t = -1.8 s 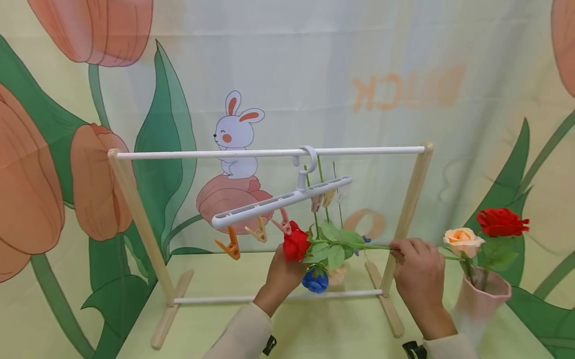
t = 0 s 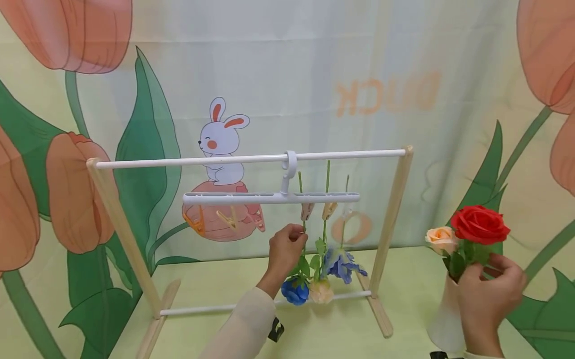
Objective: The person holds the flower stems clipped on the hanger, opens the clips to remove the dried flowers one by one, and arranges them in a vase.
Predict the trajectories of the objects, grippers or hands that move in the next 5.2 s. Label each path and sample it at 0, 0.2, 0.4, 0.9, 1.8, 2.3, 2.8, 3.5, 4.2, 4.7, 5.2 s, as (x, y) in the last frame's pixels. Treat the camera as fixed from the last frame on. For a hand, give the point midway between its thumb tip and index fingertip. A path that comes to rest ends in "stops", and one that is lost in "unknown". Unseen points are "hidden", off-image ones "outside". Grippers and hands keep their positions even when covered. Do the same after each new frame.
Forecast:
red rose: (479, 227) (469, 229) (460, 232) stops
deep blue rose: (296, 288) (296, 290) (295, 291) (296, 296) (296, 303) (297, 305) (297, 306) (296, 308) (288, 312) (279, 318) (271, 324)
left hand: (305, 228) (305, 228) (306, 229) (306, 230) (308, 233) (309, 235) (309, 236) (307, 236) (304, 241) (298, 249) (293, 259)
right hand: (468, 253) (454, 254) (432, 252) (378, 239) (317, 212) (309, 210) stops

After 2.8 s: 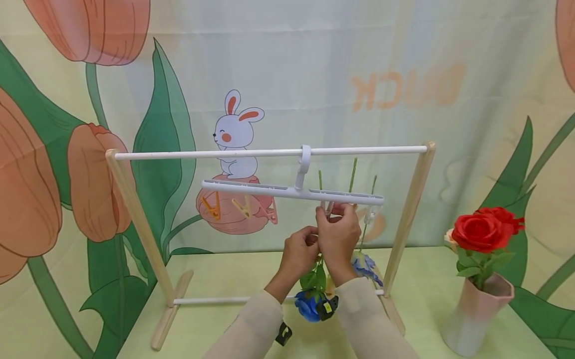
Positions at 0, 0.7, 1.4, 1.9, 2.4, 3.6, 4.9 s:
deep blue rose: (309, 303) (308, 305) (301, 308) (291, 313) (283, 319) (236, 284) (231, 243)
left hand: (322, 233) (320, 233) (316, 238) (310, 246) (305, 255) (294, 247) (297, 245)
right hand: (323, 205) (322, 204) (324, 205) (326, 204) (326, 206) (335, 220) (307, 248)

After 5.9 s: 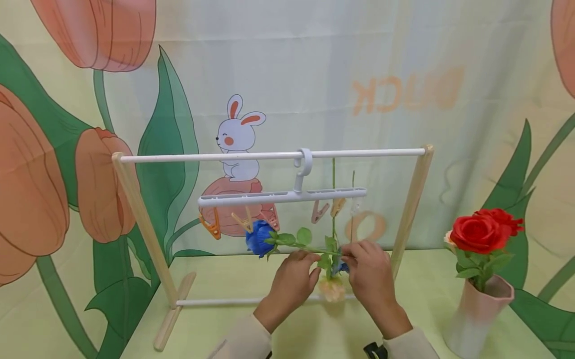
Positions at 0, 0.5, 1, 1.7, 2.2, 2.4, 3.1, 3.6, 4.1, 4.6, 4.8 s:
deep blue rose: (261, 238) (281, 244) (310, 237) (406, 188) (526, 174) (538, 178) (519, 249) stops
peach rose: (333, 288) (333, 288) (333, 288) (333, 288) (342, 284) (349, 283) (352, 286) (356, 298) (353, 309) (346, 316) (349, 317)
left hand: (318, 257) (318, 246) unknown
right hand: (338, 251) (356, 261) (383, 268) (446, 254) (483, 249) (484, 252) (494, 263) (467, 257) (405, 241) (363, 227) (353, 222)

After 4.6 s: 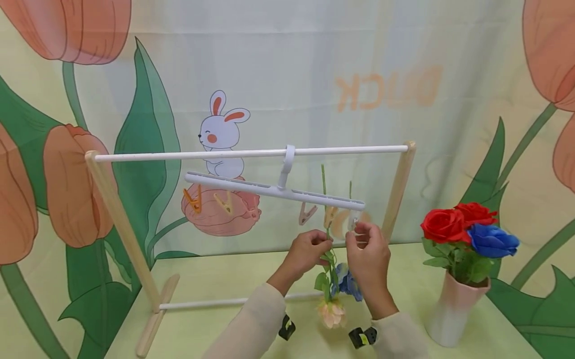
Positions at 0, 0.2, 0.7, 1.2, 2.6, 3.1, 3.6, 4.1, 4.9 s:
peach rose: (332, 313) (334, 314) (333, 314) (333, 323) (304, 328) (280, 333) (263, 339) (249, 335) (203, 290)
left hand: (330, 238) (331, 238) (334, 238) (332, 239) (320, 250) (308, 259) (298, 270) (290, 271) (284, 258)
right hand: (348, 224) (339, 218) (333, 209) (331, 209) (331, 208) (334, 205) (335, 206) (341, 212) (311, 240)

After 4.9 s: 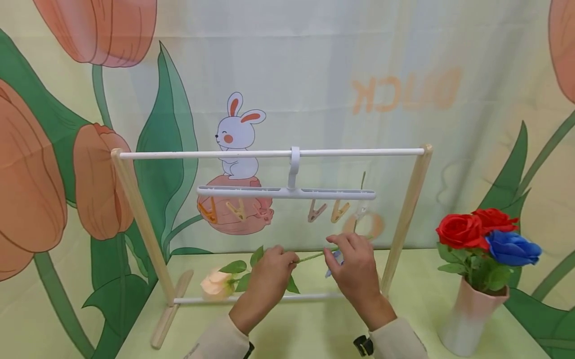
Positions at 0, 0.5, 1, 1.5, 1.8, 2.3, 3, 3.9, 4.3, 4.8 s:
peach rose: (218, 285) (218, 270) (224, 265) (241, 232) (274, 199) (352, 160) (498, 130) (550, 171) (486, 217) (480, 224)
pale blue iris flower: (334, 261) (334, 261) (334, 261) (334, 261) (334, 261) (334, 261) (334, 261) (364, 271) (366, 273) (367, 277)
left hand: (296, 258) (299, 257) (304, 257) (318, 261) (321, 256) (335, 241) (349, 228) (359, 234) stops
right hand: (323, 241) (310, 259) (315, 259) (329, 251) (351, 244) (397, 235) (473, 231) (481, 255) (500, 261) (471, 257)

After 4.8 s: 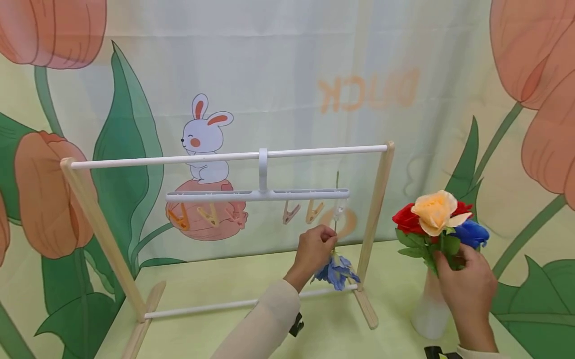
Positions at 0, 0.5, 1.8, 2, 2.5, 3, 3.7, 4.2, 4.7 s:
peach rose: (439, 213) (450, 221) stops
pale blue iris flower: (339, 272) (335, 272) (305, 283) (302, 282) (301, 280) (303, 284) (284, 292) (243, 260) (241, 263)
left hand: (333, 233) (333, 235) (333, 239) (334, 239) (335, 240) (332, 245) (320, 252) (306, 254) (301, 261)
right hand: (433, 244) (443, 247) (341, 205) (339, 205) (339, 204) (338, 204) (338, 215) (319, 249) (312, 265)

